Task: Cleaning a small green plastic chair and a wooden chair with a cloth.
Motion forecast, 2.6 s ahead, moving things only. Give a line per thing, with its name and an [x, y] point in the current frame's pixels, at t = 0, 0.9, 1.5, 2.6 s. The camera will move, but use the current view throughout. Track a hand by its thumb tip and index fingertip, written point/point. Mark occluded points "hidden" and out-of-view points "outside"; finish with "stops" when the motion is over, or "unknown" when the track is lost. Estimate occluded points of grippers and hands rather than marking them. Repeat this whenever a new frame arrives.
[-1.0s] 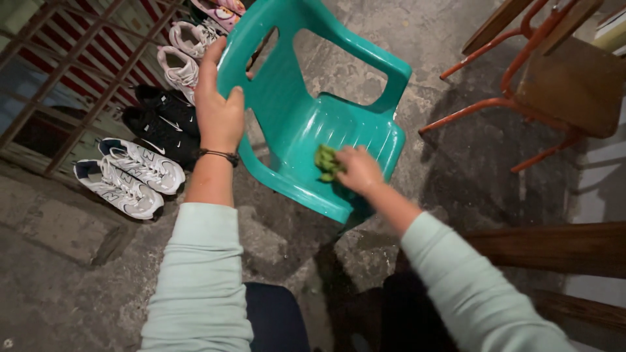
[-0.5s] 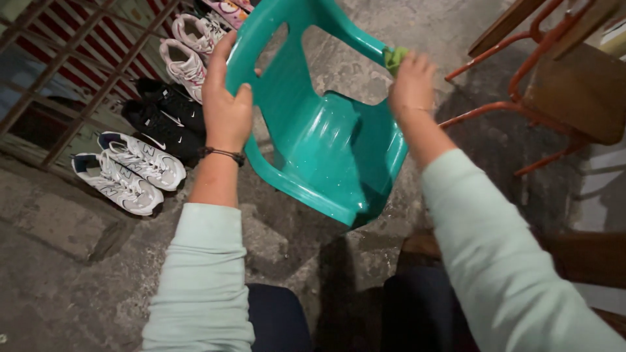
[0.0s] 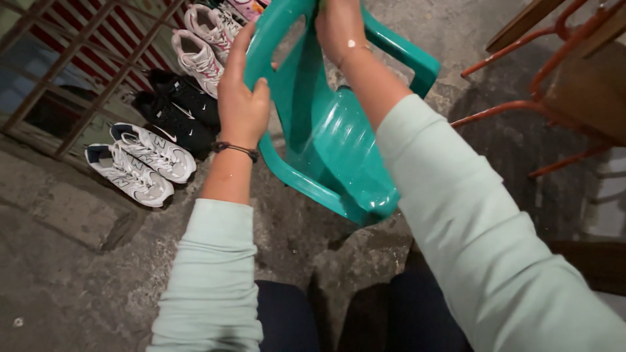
green cloth: [416, 72] [422, 99] [373, 208] [386, 221]
left hand: [259, 84]/[253, 23] [263, 81]/[254, 27] [268, 87]/[261, 37] [269, 85]/[263, 37]
right hand: [325, 12]/[322, 3] [419, 108]/[436, 94] [376, 218]/[389, 198] [380, 236]/[395, 224]

